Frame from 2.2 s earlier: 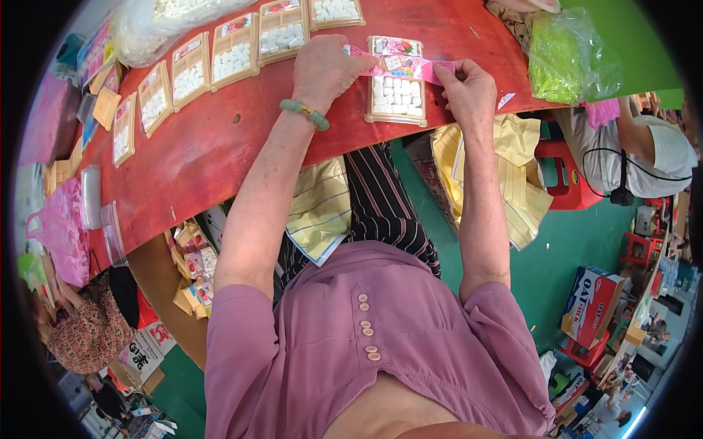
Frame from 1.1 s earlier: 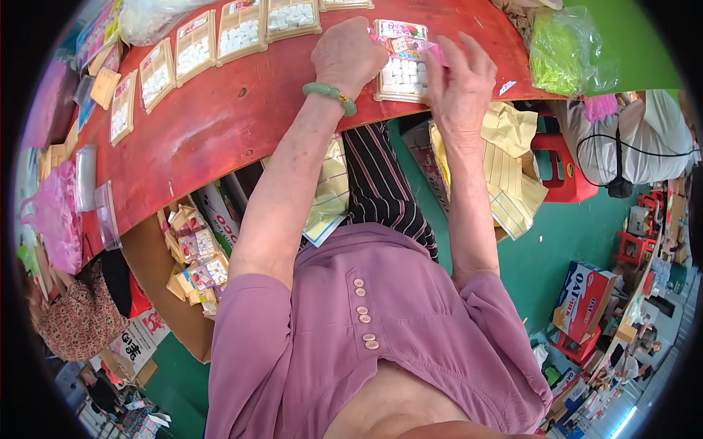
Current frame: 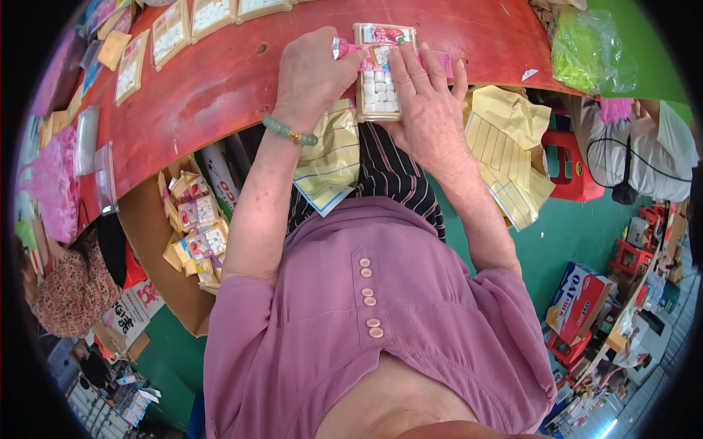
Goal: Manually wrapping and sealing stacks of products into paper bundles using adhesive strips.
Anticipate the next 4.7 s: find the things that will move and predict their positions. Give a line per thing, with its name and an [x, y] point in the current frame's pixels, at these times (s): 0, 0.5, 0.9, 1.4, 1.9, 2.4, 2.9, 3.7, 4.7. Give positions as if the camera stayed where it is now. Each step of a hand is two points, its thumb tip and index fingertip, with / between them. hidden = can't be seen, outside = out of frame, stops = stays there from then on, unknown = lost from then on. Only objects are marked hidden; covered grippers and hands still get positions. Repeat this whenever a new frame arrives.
beige candy case with white pieces: [386, 72] [370, 96] [366, 104] [359, 122] [355, 138] [363, 151] [383, 177] [384, 201] [362, 205]
pink adhesive label strip: [387, 57] [368, 78] [365, 88] [355, 111] [353, 136] [360, 155] [380, 199] [327, 181] [359, 177]
left hand: [363, 54]/[334, 56] [351, 85]/[317, 103] [345, 91]/[335, 94] [327, 118]/[317, 122] [332, 146]/[319, 146] [341, 167]/[333, 150] [362, 215]/[370, 187] [331, 204]/[307, 181] [350, 203]/[348, 168]
right hand: [385, 115]/[397, 53] [400, 123]/[382, 76] [394, 128]/[378, 88] [394, 138]/[393, 103] [384, 131]/[373, 121] [384, 147]/[366, 126] [398, 181]/[378, 161] [393, 201]/[381, 186] [374, 207]/[373, 178]

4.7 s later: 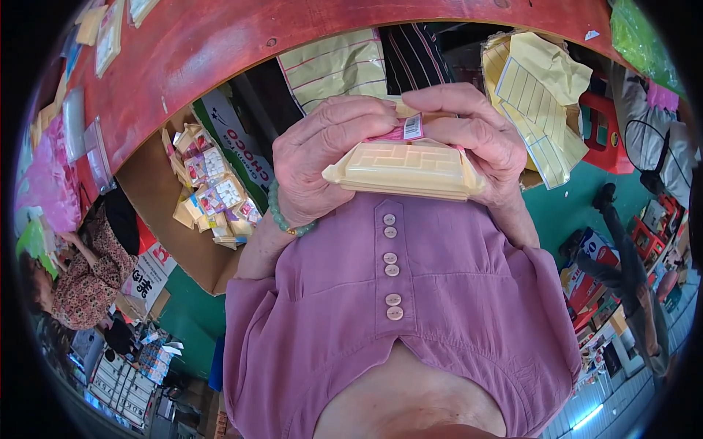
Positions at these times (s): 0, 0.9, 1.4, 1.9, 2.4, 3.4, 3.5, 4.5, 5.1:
beige candy case with white pieces: [404, 165] [401, 104] [206, 171] hidden hidden hidden hidden hidden hidden
pink adhesive label strip: [402, 130] [251, 154] [211, 166] hidden hidden hidden hidden hidden hidden
yellow label backing sheet: [335, 69] [335, 69] [335, 69] [335, 69] [342, 85] [321, 99] [322, 99] [346, 96] [349, 107]
left hand: [389, 161]/[389, 118] [370, 140]/[364, 119] [203, 189]/[203, 187] [237, 148]/[230, 138] [311, 78]/[308, 69] [273, 73]/[272, 67] [271, 69]/[270, 63] [329, 76]/[325, 62] [341, 69]/[335, 57]
right hand: [421, 170]/[421, 133] [392, 138]/[387, 113] [324, 179]/[287, 118] [394, 98]/[384, 81] [369, 113]/[368, 93] [347, 156]/[349, 124] [347, 157]/[349, 125] [349, 166]/[353, 145] [370, 72]/[363, 68]

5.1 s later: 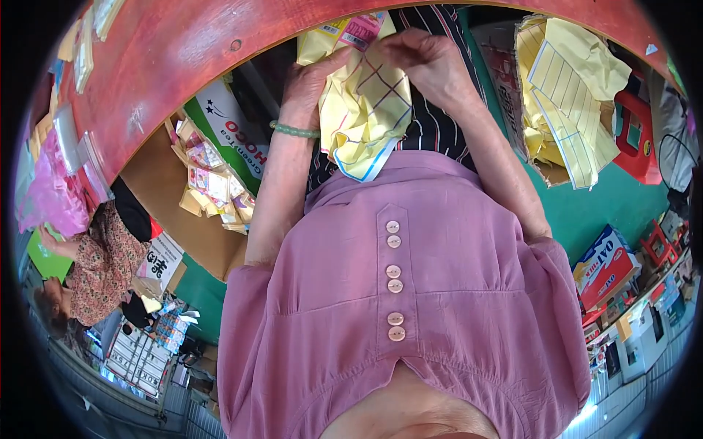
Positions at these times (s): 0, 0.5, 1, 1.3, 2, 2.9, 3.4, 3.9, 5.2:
yellow label backing sheet: [360, 97] [364, 101] [370, 98] stops
pink adhesive label strip: [361, 30] [358, 40] [368, 40] [372, 41] [380, 44] hidden hidden hidden [377, 33]
left hand: [350, 51]/[344, 35] [355, 51]/[346, 35] [368, 53]/[363, 42] [373, 53]/[371, 44] [377, 53]/[371, 43] [372, 51]/[368, 39] [371, 46]/[366, 38] [372, 46]/[368, 35] [364, 41]/[352, 27]
right hand: [386, 55]/[378, 49] [373, 40]/[363, 31] [380, 46]/[369, 23] [392, 39]/[383, 33] [392, 40]/[381, 32] [395, 40]/[388, 36] [397, 38]/[389, 31] [395, 37]/[390, 30] [437, 39]/[404, 22]

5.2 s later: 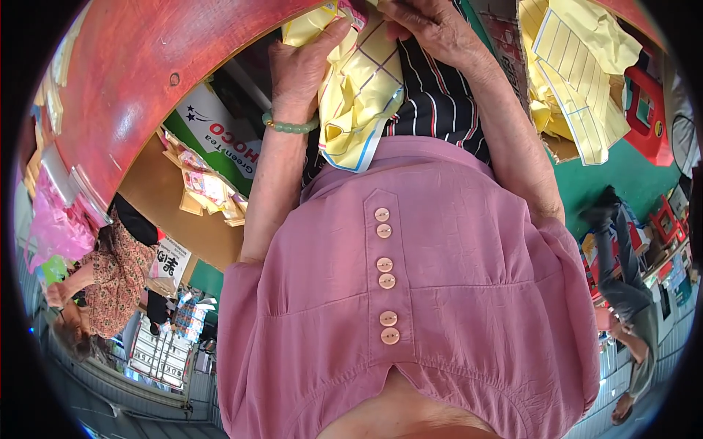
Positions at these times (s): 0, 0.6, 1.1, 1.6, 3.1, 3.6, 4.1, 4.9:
yellow label backing sheet: [356, 86] [354, 87] [338, 80] [341, 74] [333, 99] stops
pink adhesive label strip: [353, 14] [350, 16] outside hidden [597, 161] [475, 145] [223, 102] [142, 90]
left hand: [342, 23]/[328, 8] [343, 28]/[335, 12] [319, 37]/[305, 15] [314, 37]/[303, 18] [397, 199]/[392, 154] [396, 300]/[379, 219] [248, 239]/[193, 228] [132, 239]/[130, 214]
right hand: [423, 16]/outside [354, 18]/[351, 6] outside [591, 17]/[587, 8] [623, 211]/[628, 214] [384, 258]/[398, 265] unknown

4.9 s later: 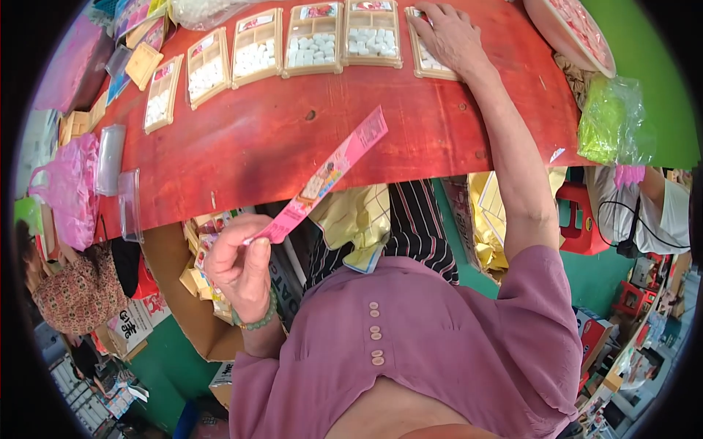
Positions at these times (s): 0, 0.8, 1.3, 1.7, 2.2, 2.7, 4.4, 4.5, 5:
pink adhesive label strip: [323, 181] [354, 214] [406, 205] [446, 112] [451, 93] stops
beige candy case with white pieces: [435, 44] [457, 118] stops
left hand: [264, 241]/[264, 229] [277, 263]/[278, 246] [323, 228]/[323, 213] [392, 109]/[385, 112] [417, 90]/[398, 93] [419, 91]/[397, 94] [432, 99]/[391, 82] [432, 98]/[392, 82] [438, 99]/[394, 80]
right hand: [416, 16]/[424, 11] [472, 96]/[459, 73] [484, 191]/[483, 185] [506, 112]/[502, 118] [496, 93]/[500, 102] [491, 92]/[495, 102] [486, 97]/[494, 101] [487, 97]/[495, 100] [491, 102]/[514, 83]

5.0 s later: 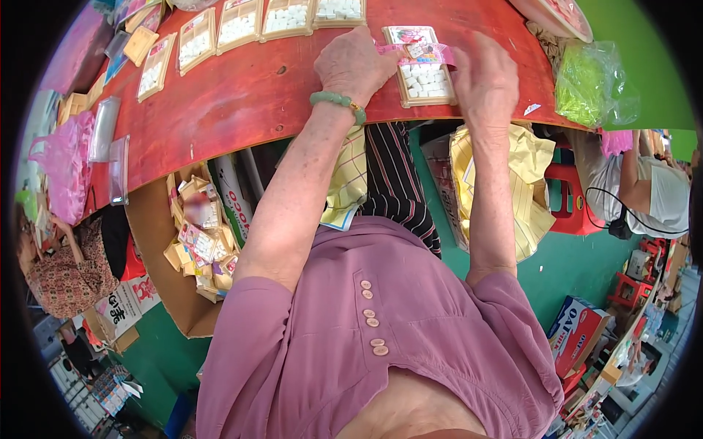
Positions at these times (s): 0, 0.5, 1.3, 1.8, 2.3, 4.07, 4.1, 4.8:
pink adhesive label strip: [418, 53] [420, 56] [421, 56] [419, 55] [423, 50] [399, 84] [401, 84] [413, 113]
beige candy case with white pieces: [420, 66] [415, 66] [416, 66] [416, 63] [423, 61] [402, 87] [404, 87] [418, 105]
left hand: [403, 56]/[362, 43] [406, 59]/[365, 46] [406, 64]/[365, 61] [397, 60]/[369, 59] [415, 51]/[396, 51] [384, 86]/[357, 82] [385, 87]/[357, 83] [375, 93]/[371, 87]
right hand: [454, 54]/[475, 36] [404, 82]/[424, 51] [405, 87]/[423, 62] [409, 84]/[423, 63] [415, 78]/[432, 61] [427, 90]/[426, 75] [429, 90]/[426, 76] [438, 116]/[432, 95]

